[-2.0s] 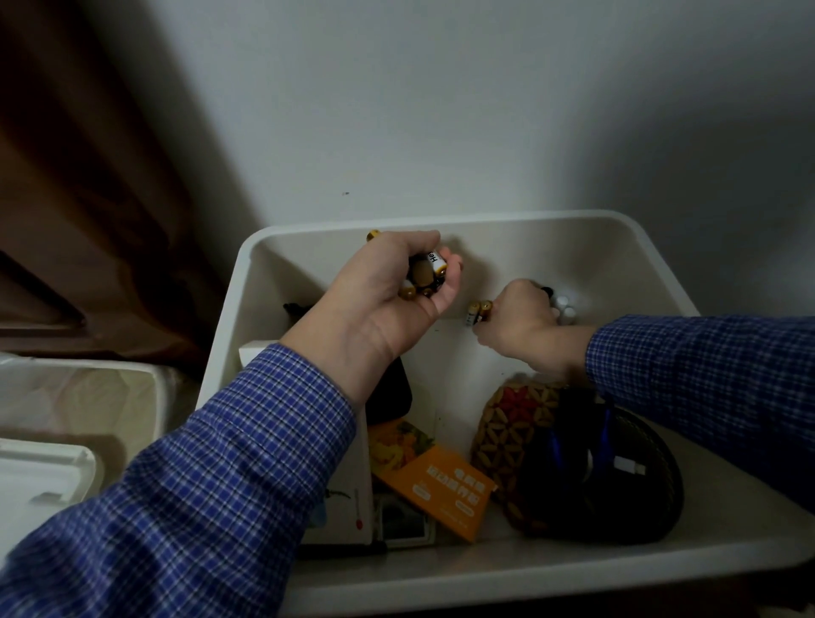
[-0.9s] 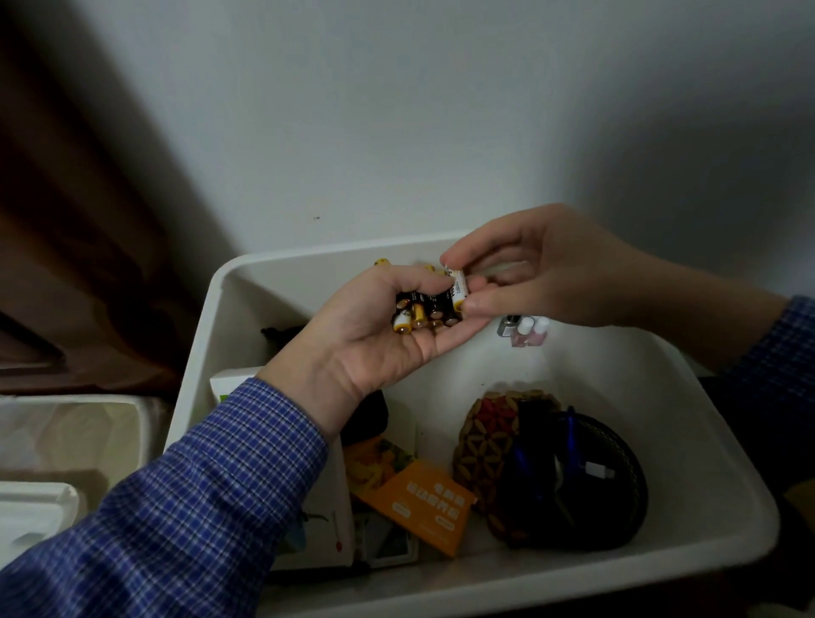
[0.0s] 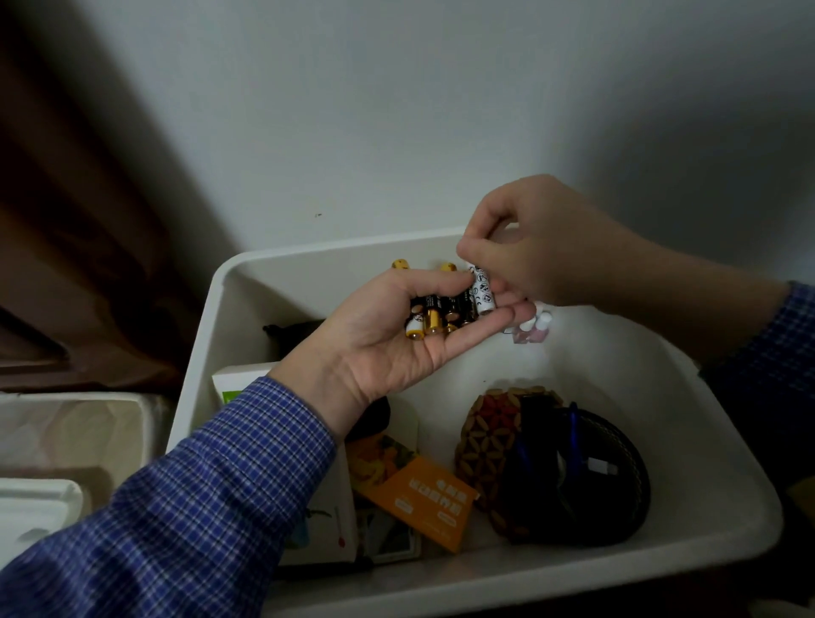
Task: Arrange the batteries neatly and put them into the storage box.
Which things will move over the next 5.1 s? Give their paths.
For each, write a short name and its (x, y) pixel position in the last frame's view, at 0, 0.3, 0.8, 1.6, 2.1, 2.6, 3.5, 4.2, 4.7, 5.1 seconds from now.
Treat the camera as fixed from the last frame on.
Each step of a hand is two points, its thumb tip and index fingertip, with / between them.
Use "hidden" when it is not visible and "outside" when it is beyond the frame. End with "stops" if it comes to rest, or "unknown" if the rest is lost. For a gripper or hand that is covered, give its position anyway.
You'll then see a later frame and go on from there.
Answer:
bunch of black and gold batteries: (441, 307) (453, 304) (457, 309) (438, 279) (438, 275) (403, 297) (443, 328) (455, 322) stops
left hand: (480, 291)/(515, 293) (496, 323)/(525, 315) (504, 323)/(521, 321) (463, 242)/(472, 258) (474, 250)/(474, 255) (427, 277)/(420, 288) (451, 346)/(451, 344) (460, 344)/(461, 331) (458, 344)/(459, 339) (458, 346)/(456, 340)
right hand: (460, 241)/(465, 252) (465, 285)/(446, 280) (470, 297)/(467, 289) (506, 234)/(505, 260) (499, 240)/(474, 257) (493, 298)/(507, 301) (468, 333)/(479, 332) (467, 332)/(482, 327) (482, 338)/(479, 331) (459, 333)/(473, 330)

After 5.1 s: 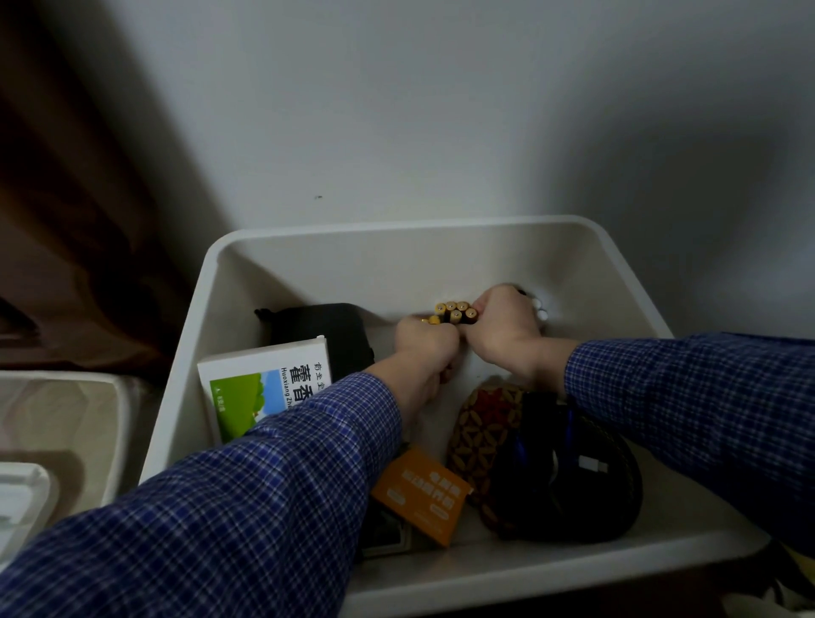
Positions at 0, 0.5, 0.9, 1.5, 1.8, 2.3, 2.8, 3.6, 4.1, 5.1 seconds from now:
bunch of black and gold batteries: (451, 316) (450, 317) (447, 317) (445, 318) (446, 317) (449, 284) (458, 307) (499, 299) (490, 304) (468, 327)
left hand: (454, 340)/(452, 334) (450, 339)/(452, 324) (450, 339)/(441, 326) (451, 341)/(437, 333) (448, 332)/(446, 334) (478, 248)/(490, 245) (485, 273)/(518, 280) (548, 301)/(548, 324) (547, 306)/(512, 342) (464, 315)/(490, 326)
right hand: (455, 326)/(469, 324) (466, 331)/(467, 314) (466, 336)/(459, 333) (459, 335)/(463, 322) (472, 340)/(470, 334) (473, 300)/(469, 236) (482, 286)/(472, 266) (513, 268)/(488, 259) (520, 291)/(504, 280) (525, 301)/(509, 304)

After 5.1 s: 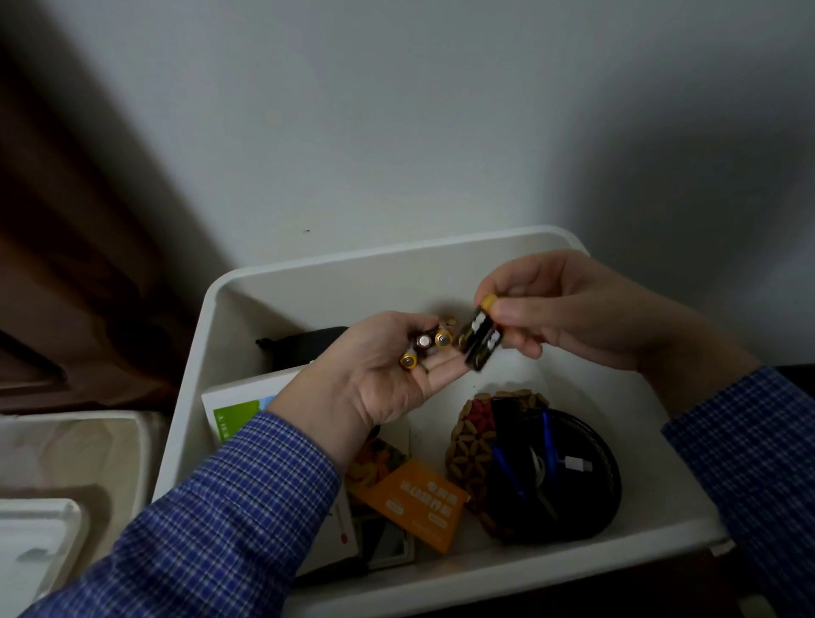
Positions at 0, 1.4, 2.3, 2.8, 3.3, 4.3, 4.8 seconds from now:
bunch of black and gold batteries: (446, 342) (442, 328) (451, 336) (438, 335) (450, 341) (451, 353) (438, 299)
left hand: (445, 329)/(468, 338) (437, 300)/(472, 315) (411, 272)/(486, 311) (425, 263)/(468, 309) (472, 273)/(490, 309) (432, 290)/(482, 329) (417, 253)/(474, 282)
right hand: (492, 313)/(478, 317) (453, 296)/(440, 300) (415, 374)/(410, 324) (479, 219)/(482, 269) (453, 312)/(438, 308) (446, 345)/(439, 332) (428, 289)/(424, 282)

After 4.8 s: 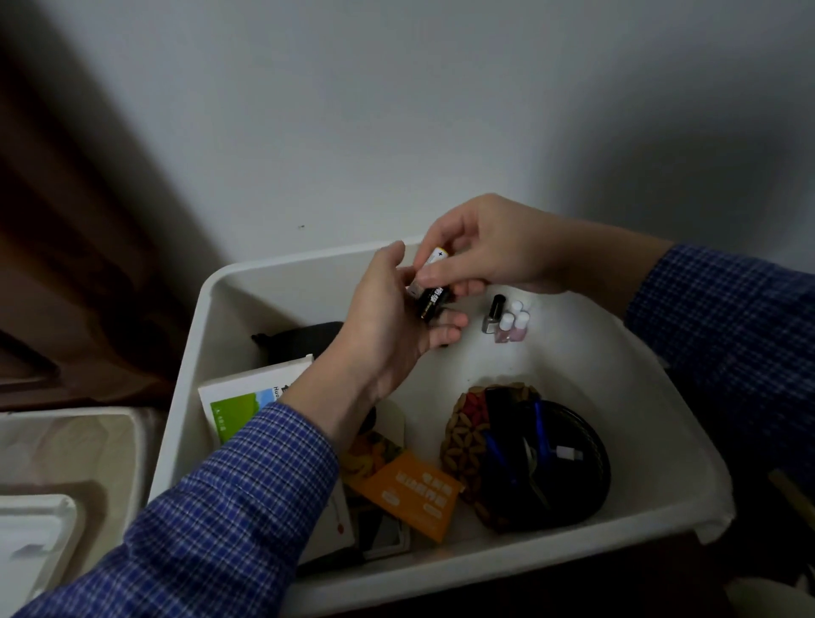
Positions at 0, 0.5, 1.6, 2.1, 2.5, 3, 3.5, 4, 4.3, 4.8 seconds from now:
bunch of black and gold batteries: (432, 293) (444, 328) stops
left hand: (411, 248)/(467, 277) (453, 359)/(447, 362) (433, 349)/(431, 332) (439, 352)/(419, 331) (449, 359)/(422, 329) (448, 357)/(424, 328) (449, 357)/(420, 331) (421, 344)/(418, 329) (424, 348)/(424, 322) (427, 353)/(426, 339)
right hand: (421, 283)/(418, 277) (466, 355)/(456, 351) (446, 347)/(450, 337) (436, 349)/(458, 315) (446, 355)/(459, 319) (455, 350)/(455, 346) (454, 347)/(460, 323) (466, 344)/(464, 312) (462, 354)/(465, 315) (474, 352)/(470, 308)

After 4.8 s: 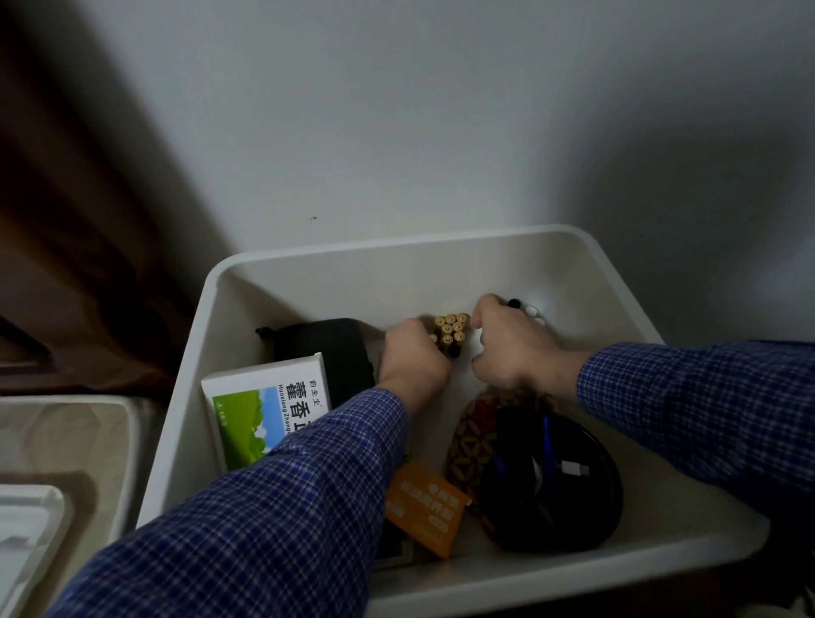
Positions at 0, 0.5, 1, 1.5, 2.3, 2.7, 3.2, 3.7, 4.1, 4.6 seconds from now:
left hand: (436, 356)/(435, 342) (444, 358)/(437, 349) (443, 366)/(437, 354) (446, 359)/(431, 338) (446, 353)/(433, 347) (455, 351)/(438, 343) (451, 353)/(438, 344) (453, 351)/(438, 339) (447, 349)/(440, 335) (444, 348)/(440, 342)
right hand: (485, 358)/(483, 312) (481, 368)/(469, 343) (480, 360)/(486, 320) (472, 341)/(484, 309) (469, 348)/(474, 334) (472, 348)/(489, 345) (473, 356)/(484, 354) (464, 352)/(474, 351) (470, 352)/(469, 356) (464, 348)/(463, 355)

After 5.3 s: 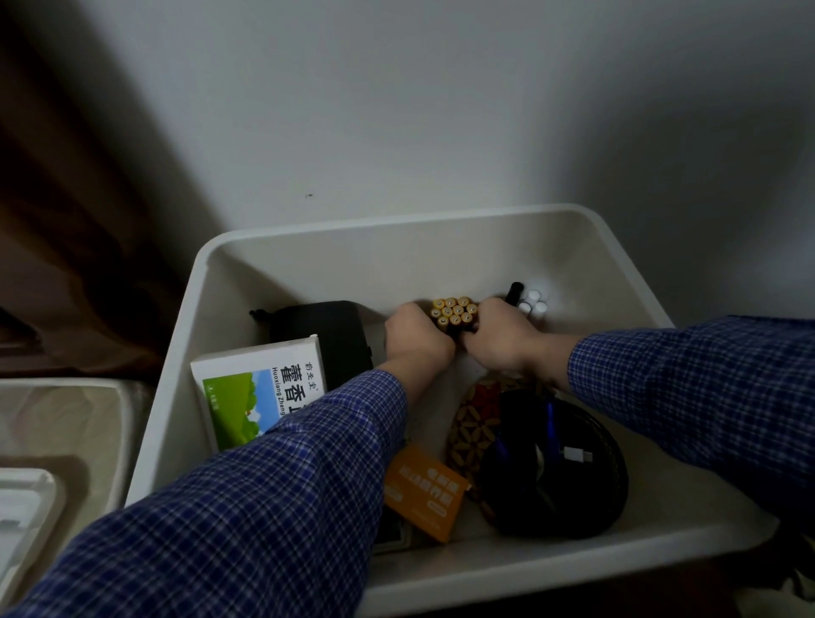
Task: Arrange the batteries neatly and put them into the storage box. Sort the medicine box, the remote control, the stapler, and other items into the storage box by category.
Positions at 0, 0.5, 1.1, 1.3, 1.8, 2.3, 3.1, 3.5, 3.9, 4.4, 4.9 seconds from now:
black zippered case: (329, 331) (329, 331) (329, 331) (329, 331) (329, 331) (329, 331) (336, 354) (362, 337) (396, 336) (533, 296) (526, 348)
right hand: (463, 331)/(472, 339) (463, 331)/(472, 340) (487, 338)/(494, 340) (506, 327)/(507, 338) (561, 386)/(526, 429) (529, 353)/(488, 371) (341, 367)/(356, 365) (382, 349)/(374, 348) (413, 305)/(410, 318) (537, 266)/(531, 270) (524, 325)/(513, 322)

